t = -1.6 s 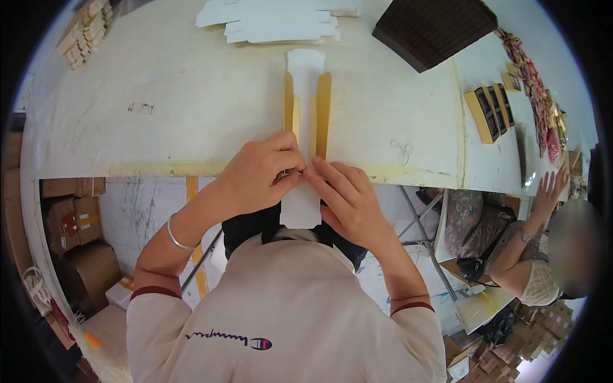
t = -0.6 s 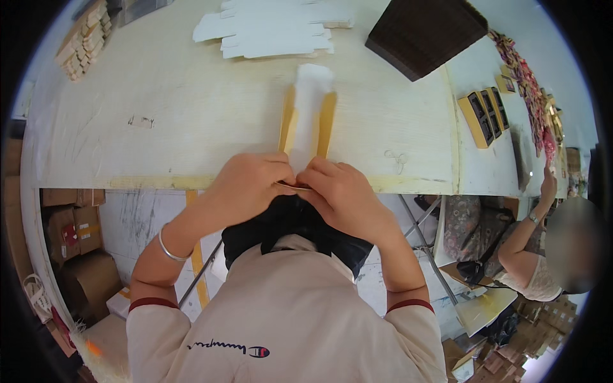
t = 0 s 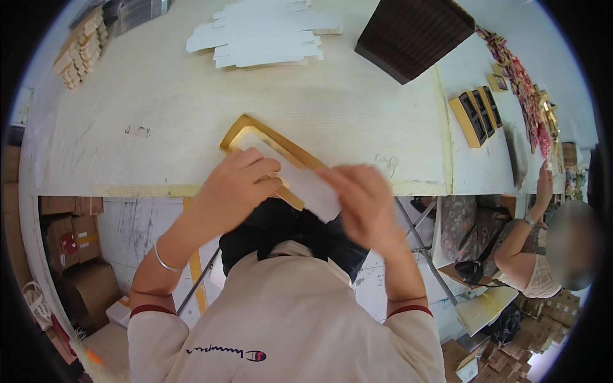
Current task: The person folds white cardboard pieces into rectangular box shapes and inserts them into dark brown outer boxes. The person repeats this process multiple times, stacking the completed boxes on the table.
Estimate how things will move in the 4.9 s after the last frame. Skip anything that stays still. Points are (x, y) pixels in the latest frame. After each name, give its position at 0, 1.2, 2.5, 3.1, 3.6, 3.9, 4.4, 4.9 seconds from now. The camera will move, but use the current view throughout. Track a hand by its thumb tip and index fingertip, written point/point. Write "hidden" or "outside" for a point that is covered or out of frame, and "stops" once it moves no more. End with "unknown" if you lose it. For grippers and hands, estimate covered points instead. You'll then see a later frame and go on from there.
gold and white cardboard box: (276, 165) (286, 141) (294, 129) (295, 128) (304, 118) (304, 116) (305, 140) (307, 142)
left hand: (267, 196)/(275, 186) (281, 189)/(276, 183) (299, 171)/(296, 141) (294, 178)/(295, 147) (292, 162)/(297, 145) (288, 159)/(291, 151) (291, 171)/(280, 153) (280, 167)/(265, 142)
right hand: (340, 196)/(320, 169) (295, 201)/(289, 184) (309, 174)/(304, 152) (310, 172)/(300, 140) (309, 167)/(306, 143) (312, 168)/(309, 160) (330, 168)/(334, 162) (336, 171)/(337, 164)

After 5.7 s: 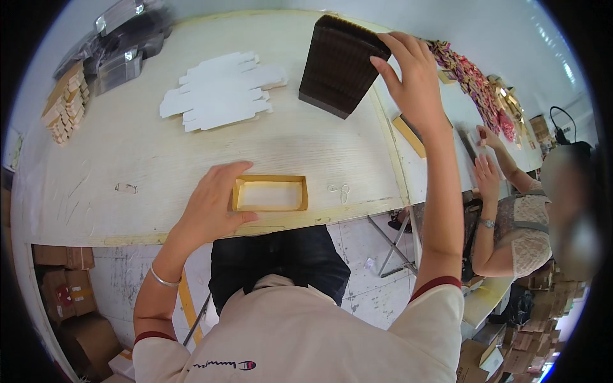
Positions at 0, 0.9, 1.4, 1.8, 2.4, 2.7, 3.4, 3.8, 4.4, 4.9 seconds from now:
gold and white cardboard box: (270, 193) (271, 200) (277, 209) (275, 203) (269, 191) (267, 191) (272, 194) (287, 201) (439, 118) (427, 98)
dark brown plastic tray: (354, 34) (296, 201) (277, 204) (274, 201) (268, 189) (266, 188) (273, 190) (292, 197) (440, 115) (425, 94)
left hand: (255, 211)/(247, 169) (268, 222)/(266, 169) (267, 227)/(267, 174) (272, 224)/(275, 165) (289, 227)/(293, 175) (283, 225)/(289, 176) (259, 213)/(258, 162) (260, 217)/(263, 175) (231, 167)/(227, 135) (207, 130)/(211, 121)
right hand: (378, 53)/(382, 39) (326, 173)/(324, 186) (320, 228)/(312, 202) (310, 231)/(293, 202) (312, 211)/(285, 194) (299, 223)/(290, 199) (278, 224)/(283, 192) (291, 225)/(287, 199) (440, 147)/(445, 129) (397, 178)/(411, 151)

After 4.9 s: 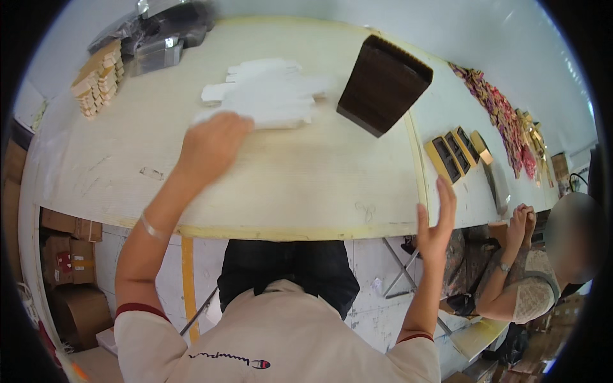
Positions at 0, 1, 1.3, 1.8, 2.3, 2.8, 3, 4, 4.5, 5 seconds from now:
gold and white cardboard box: (259, 101) (281, 197) (281, 194) (281, 192) (79, 124) (69, 181) (239, 201) (272, 204) (270, 226) (282, 217)
gold and white cardboard box: hidden hidden hidden (294, 238) (273, 189) (251, 59) (252, 85) stops
left hand: (241, 132)/(246, 124) (278, 240)/(275, 237) (276, 236)/(269, 237) (276, 229)/(262, 234) (24, 216)/(26, 198) (78, 279)/(81, 265) (203, 255)/(204, 256) (266, 225)/(262, 220) (255, 209)/(262, 202) (273, 201)/(278, 205)
right hand: (420, 204)/(436, 179) (319, 237)/(318, 231) (318, 240)/(311, 223) (319, 243)/(305, 232) (277, 229)/(268, 206) (253, 105)/(245, 87) (279, 109)/(276, 92) (304, 222)/(305, 220) (308, 269)/(299, 241) (299, 236)/(294, 226)

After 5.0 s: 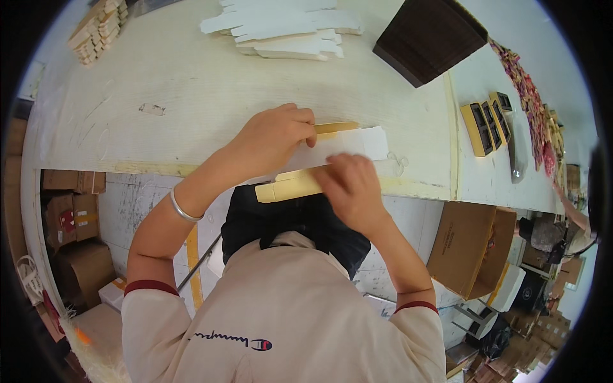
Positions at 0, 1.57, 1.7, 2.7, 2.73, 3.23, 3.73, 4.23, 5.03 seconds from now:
gold and white cardboard box: (306, 158) (332, 149) (331, 149) (334, 131) (334, 131) (334, 146) (310, 152) (305, 134) (309, 134)
left hand: (297, 140)/(303, 145) (323, 194)/(328, 168) (322, 187)/(325, 169) (325, 178)/(323, 169) (325, 179)/(322, 170) (297, 185)/(295, 172) (293, 185)/(299, 174) (295, 178)/(298, 166) (311, 174)/(312, 161)
right hand: (323, 182)/(320, 171) (325, 193)/(330, 184) (321, 196)/(323, 179) (335, 184)/(333, 176) (335, 184)/(332, 177) (367, 165)/(370, 150) (364, 182)/(346, 156) (320, 178)/(327, 171) (328, 184)/(322, 167)

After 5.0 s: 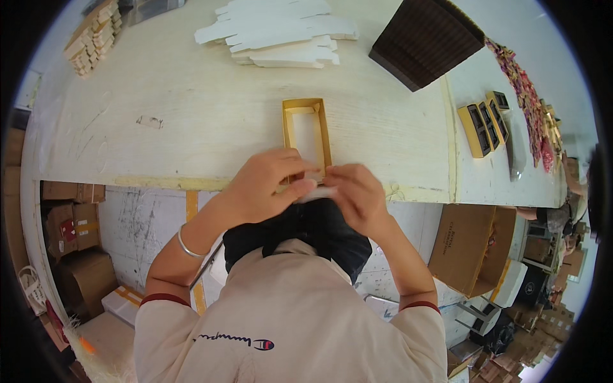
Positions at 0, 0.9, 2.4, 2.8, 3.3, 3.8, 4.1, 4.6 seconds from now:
gold and white cardboard box: (307, 144) (313, 135) (328, 131) (310, 137) (319, 148) (314, 149) (315, 144) (325, 160)
dark brown plastic tray: hidden hidden (421, 132) (394, 196) (320, 142) (315, 146) (317, 141) (331, 159)
left hand: (310, 184)/(312, 171) (301, 179)/(297, 174) (314, 171)/(312, 140) (289, 164)/(311, 114) (294, 161)/(319, 111) (316, 195)/(324, 124) (311, 185)/(323, 130) (284, 163)/(287, 116)
right hand: (328, 193)/(321, 177) (317, 180)/(313, 172) (468, 147)/(449, 139) (421, 205)/(418, 185) (346, 123)/(354, 124) (334, 177)/(331, 160) (327, 186)/(328, 165) (316, 205)/(332, 170)

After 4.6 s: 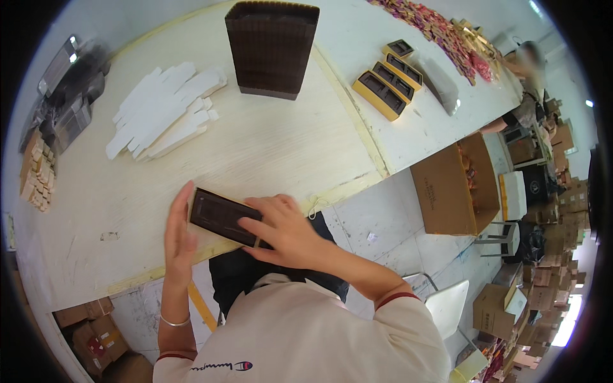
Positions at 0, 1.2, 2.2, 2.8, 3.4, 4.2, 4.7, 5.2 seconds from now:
gold and white cardboard box: (224, 218) (378, 70) stops
gold and white cardboard box: (161, 107) (218, 200) (235, 223) (235, 221) (236, 215) (237, 211) (237, 210) (227, 195)
dark brown plastic tray: (226, 216) (382, 65) stops
left hand: (207, 230)/(194, 190) (215, 232)/(217, 227) (217, 235)/(204, 226) (219, 211)/(222, 209) (222, 247)/(212, 235) (225, 261)/(221, 241) (237, 248)/(228, 243) (224, 238)/(225, 228)
right hand: (255, 247)/(249, 215) (259, 255)/(249, 244) (233, 255)/(216, 232) (247, 233)/(240, 221) (245, 231)/(245, 224) (244, 251)/(246, 241) (251, 255)/(233, 236) (244, 242)/(236, 227)

